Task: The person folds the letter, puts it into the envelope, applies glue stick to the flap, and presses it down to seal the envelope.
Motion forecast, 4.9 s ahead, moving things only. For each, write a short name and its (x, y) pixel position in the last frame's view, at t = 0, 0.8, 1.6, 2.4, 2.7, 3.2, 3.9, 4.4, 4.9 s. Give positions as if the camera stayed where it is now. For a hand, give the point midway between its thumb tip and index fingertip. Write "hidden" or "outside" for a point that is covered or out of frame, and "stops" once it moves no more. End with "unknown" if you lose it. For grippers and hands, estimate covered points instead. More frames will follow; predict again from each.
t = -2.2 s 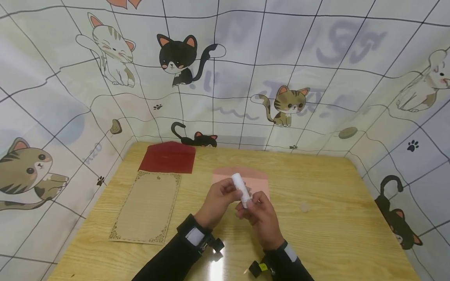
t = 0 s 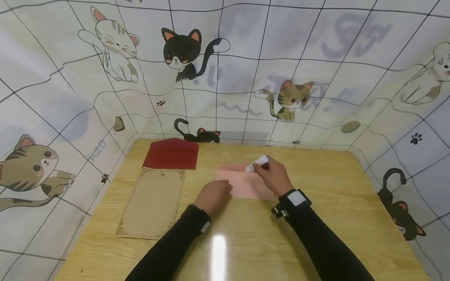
white glue stick: (257, 163) (241, 166) (260, 166) (238, 166) (246, 168) (256, 168) (247, 168) (263, 165) (261, 171)
left hand: (234, 191) (230, 197) (228, 197) (229, 196) (229, 197) (228, 198) (229, 196) (230, 197) (249, 186)
right hand: (258, 164) (243, 171) (261, 172) (242, 172) (248, 174) (258, 175) (250, 174) (265, 168) (269, 173)

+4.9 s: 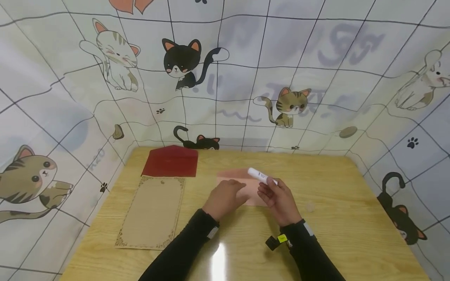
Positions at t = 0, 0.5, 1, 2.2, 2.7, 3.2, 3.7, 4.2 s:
white glue stick: (262, 176) (248, 184) (250, 188) stops
left hand: (249, 192) (255, 181) (256, 191) (256, 186) (256, 182) (255, 188) (254, 185) (256, 190)
right hand: (270, 178) (252, 193) (253, 200) (257, 202) (260, 199) (256, 203) (257, 193) (257, 202)

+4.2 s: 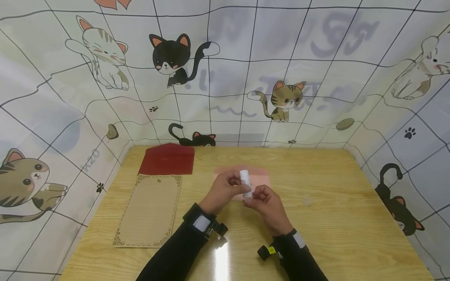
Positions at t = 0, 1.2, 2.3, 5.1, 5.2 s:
white glue stick: (246, 184) (292, 201) hidden (309, 198) (309, 198)
pink envelope: (254, 180) (254, 180) (242, 187) stops
left hand: (252, 186) (235, 168) (236, 177) (234, 186) (238, 186)
right hand: (253, 198) (297, 208) (253, 180) (254, 186) (251, 188)

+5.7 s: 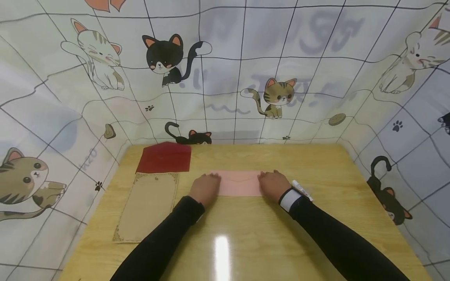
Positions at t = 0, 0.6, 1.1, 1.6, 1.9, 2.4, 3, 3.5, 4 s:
pink envelope: (239, 183) (236, 185) (235, 184) (234, 179) (233, 166) (232, 163) (240, 161) (251, 158) (251, 158)
tan letter paper: (147, 207) (147, 207) (147, 207) (147, 207) (147, 207) (147, 207) (155, 204) (164, 207) (213, 174)
left hand: (219, 183) (181, 181) (151, 202) (153, 204) (148, 205) (145, 206) (137, 208) (143, 204) (192, 174)
right hand: (265, 181) (253, 176) (253, 178) (253, 172) (252, 161) (251, 159) (254, 166) (239, 194) (243, 175)

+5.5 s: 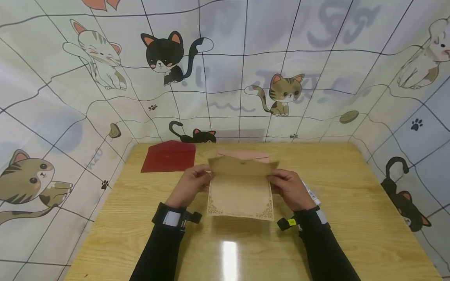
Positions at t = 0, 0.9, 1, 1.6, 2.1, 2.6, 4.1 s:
tan letter paper: (241, 187) (243, 195) (243, 192) (238, 197) (237, 193) (240, 203) (240, 198)
left hand: (217, 173) (220, 177) (222, 177) (224, 178) (220, 176) (237, 182) (234, 195)
right hand: (270, 178) (268, 176) (266, 173) (245, 182) (264, 188) (243, 182) (245, 187)

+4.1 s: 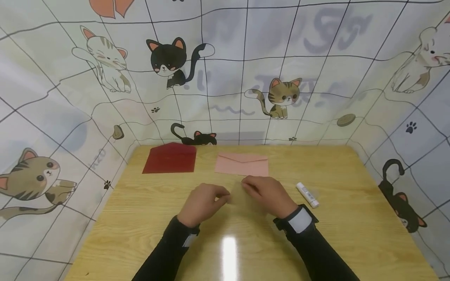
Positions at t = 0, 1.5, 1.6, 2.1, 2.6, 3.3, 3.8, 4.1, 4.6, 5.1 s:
tan letter paper: (240, 197) (235, 204) (235, 204) (236, 203) (239, 202) (238, 186) (241, 183) (240, 184) (241, 175) (257, 158)
red envelope: (171, 158) (171, 158) (171, 158) (173, 160) (175, 163) (216, 184) (224, 177) (228, 177) stops
right hand: (244, 187) (250, 206) (251, 206) (252, 208) (254, 207) (254, 190) (257, 187) (256, 187) (259, 179) (268, 170)

